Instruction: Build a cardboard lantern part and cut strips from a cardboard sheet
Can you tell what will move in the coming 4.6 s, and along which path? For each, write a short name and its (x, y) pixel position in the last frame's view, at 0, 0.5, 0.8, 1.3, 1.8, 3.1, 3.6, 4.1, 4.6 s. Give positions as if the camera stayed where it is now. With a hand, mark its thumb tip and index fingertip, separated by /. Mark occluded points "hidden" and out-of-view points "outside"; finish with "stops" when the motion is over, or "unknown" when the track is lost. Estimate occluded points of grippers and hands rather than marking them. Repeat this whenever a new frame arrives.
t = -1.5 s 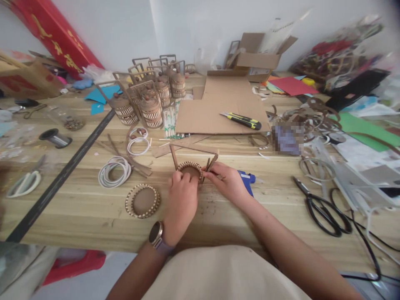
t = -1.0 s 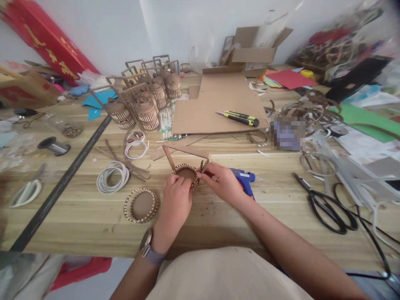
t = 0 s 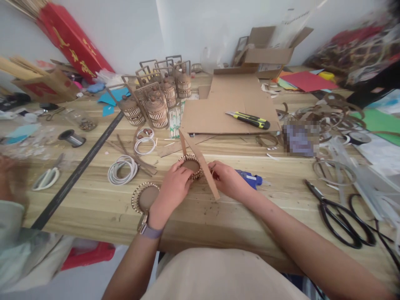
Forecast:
short cardboard strip: (211, 168) (200, 168) (200, 169) (200, 167) (198, 175) hidden (182, 159) (193, 164) (195, 165)
blue hot glue gun: (251, 179) (251, 179) (251, 179) (251, 179) (251, 179) (254, 175) (240, 175) (236, 180) (233, 184)
left hand: (190, 177)/(196, 176) (187, 176)/(193, 178) (192, 178)/(193, 180) (195, 177)/(196, 178) (195, 180)/(196, 183) (199, 177)/(201, 170) (185, 171)/(184, 179) (190, 177)/(193, 178) (191, 175)/(193, 176)
right hand: (208, 177)/(204, 175) (202, 175)/(196, 175) (201, 174)/(198, 176) (201, 174)/(198, 176) (201, 177)/(198, 178) (259, 193)/(253, 190) (241, 192)/(241, 196) (225, 191)/(227, 193) (221, 188)/(231, 197)

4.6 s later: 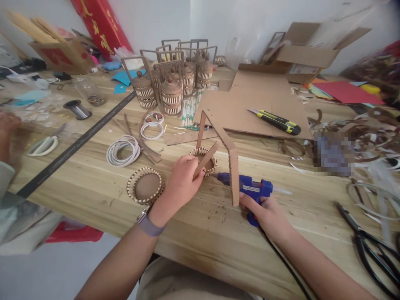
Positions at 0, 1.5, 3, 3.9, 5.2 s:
short cardboard strip: (206, 159) (206, 159) (198, 154) stops
right hand: (237, 191)/(244, 205) (235, 191)/(230, 194) (234, 192)/(230, 196) (233, 191)/(229, 192) (230, 192)/(226, 190)

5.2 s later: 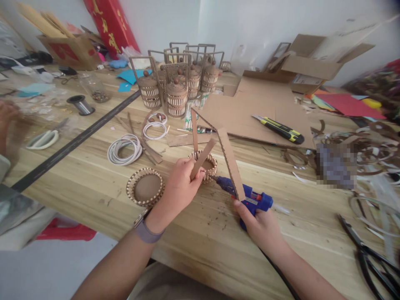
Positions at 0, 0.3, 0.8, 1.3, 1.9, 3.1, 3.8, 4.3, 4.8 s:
short cardboard strip: (202, 158) (202, 158) (201, 156) (197, 155) (197, 155) (196, 154) (196, 155) (201, 159) (182, 154)
blue hot glue gun: (251, 198) (251, 199) (249, 198) (247, 200) (247, 201) (248, 202) (246, 201) (264, 189) (266, 198)
left hand: (198, 171)/(197, 178) (198, 172)/(196, 178) (198, 171)/(196, 178) (197, 170)/(193, 176) (197, 170)/(195, 175) (196, 169)/(192, 176) (196, 169)/(192, 176) (197, 172)/(198, 176) (194, 171)/(189, 174)
right hand: (232, 198)/(227, 196) (233, 198)/(226, 192) (233, 198)/(226, 194) (232, 201)/(226, 198) (233, 201)/(229, 205) (234, 203)/(229, 202) (233, 201)/(229, 202) (249, 198)/(246, 194) (260, 213)/(251, 200)

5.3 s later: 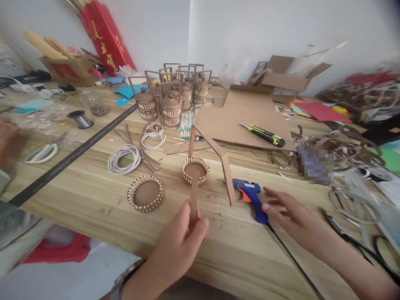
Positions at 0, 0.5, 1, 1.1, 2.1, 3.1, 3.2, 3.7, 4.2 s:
short cardboard strip: (194, 197) (223, 200) (211, 173) (210, 172) (209, 169) (209, 168) (209, 167) (209, 171) (206, 174)
left hand: (205, 218)/(201, 225) (217, 215)/(209, 210) (201, 192)/(199, 183) (201, 191)/(200, 183) (207, 184)/(205, 181) (205, 182)/(204, 182) (205, 181)/(203, 183) stops
right hand: (261, 203)/(258, 191) (226, 186)/(231, 190) (216, 171)/(214, 175) (215, 171)/(212, 175) (210, 171)/(206, 174) (209, 171)/(207, 175) (210, 172)/(206, 174) (228, 170)/(217, 172) (234, 174)/(225, 177)

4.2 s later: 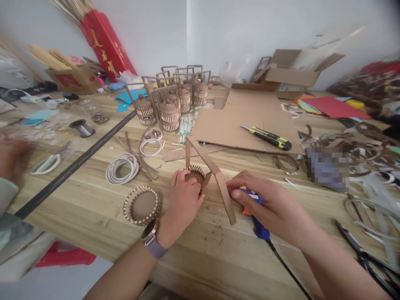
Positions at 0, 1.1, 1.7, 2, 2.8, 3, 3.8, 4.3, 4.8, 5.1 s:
small woven basket with cardboard handle: (194, 178) (198, 186) (198, 188) (197, 187) (202, 192) (200, 193) (201, 191) (211, 189) (220, 202) (220, 199)
short cardboard strip: (206, 182) (218, 195) (218, 192) (220, 191) (225, 190) (231, 193) (229, 194) (230, 193) (236, 195) (236, 195)
left hand: (204, 193)/(200, 193) (216, 203)/(211, 204) (212, 205)/(210, 202) (212, 207)/(211, 205) (223, 200)/(227, 192) (232, 197)/(236, 188) (231, 195)/(236, 192) (225, 210)/(233, 205) (247, 178)/(239, 192) (243, 181)/(226, 193)
right hand: (231, 189)/(222, 191) (230, 201)/(229, 202) (225, 201)/(224, 200) (225, 195)/(223, 196) (230, 196)/(228, 202) (232, 198)/(225, 199) (239, 200)/(232, 195) (249, 172)/(237, 182) (255, 186)/(248, 194) (252, 190)/(246, 197)

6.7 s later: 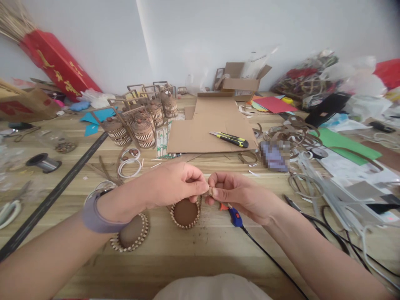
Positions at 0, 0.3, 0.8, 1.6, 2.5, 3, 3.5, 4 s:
small woven basket with cardboard handle: (185, 212) (185, 213) (185, 214) (185, 204) (180, 206) (179, 205) (180, 204) (185, 207)
short cardboard strip: (201, 203) (201, 203) (201, 203) (199, 200) (205, 195) (207, 194) (205, 194) (204, 196)
left hand: (209, 188)/(197, 200) (208, 189)/(198, 201) (208, 188)/(196, 200) (194, 206)/(197, 198) (206, 198)/(210, 194) (205, 197)/(208, 192) (203, 196)/(206, 192) (190, 220)/(196, 221)
right hand: (208, 192)/(212, 192) (204, 194)/(210, 193) (203, 192)/(208, 192) (209, 194)/(206, 191) (207, 191)/(207, 186) (208, 201)/(203, 193) (202, 201)/(199, 200) (204, 200)/(204, 204)

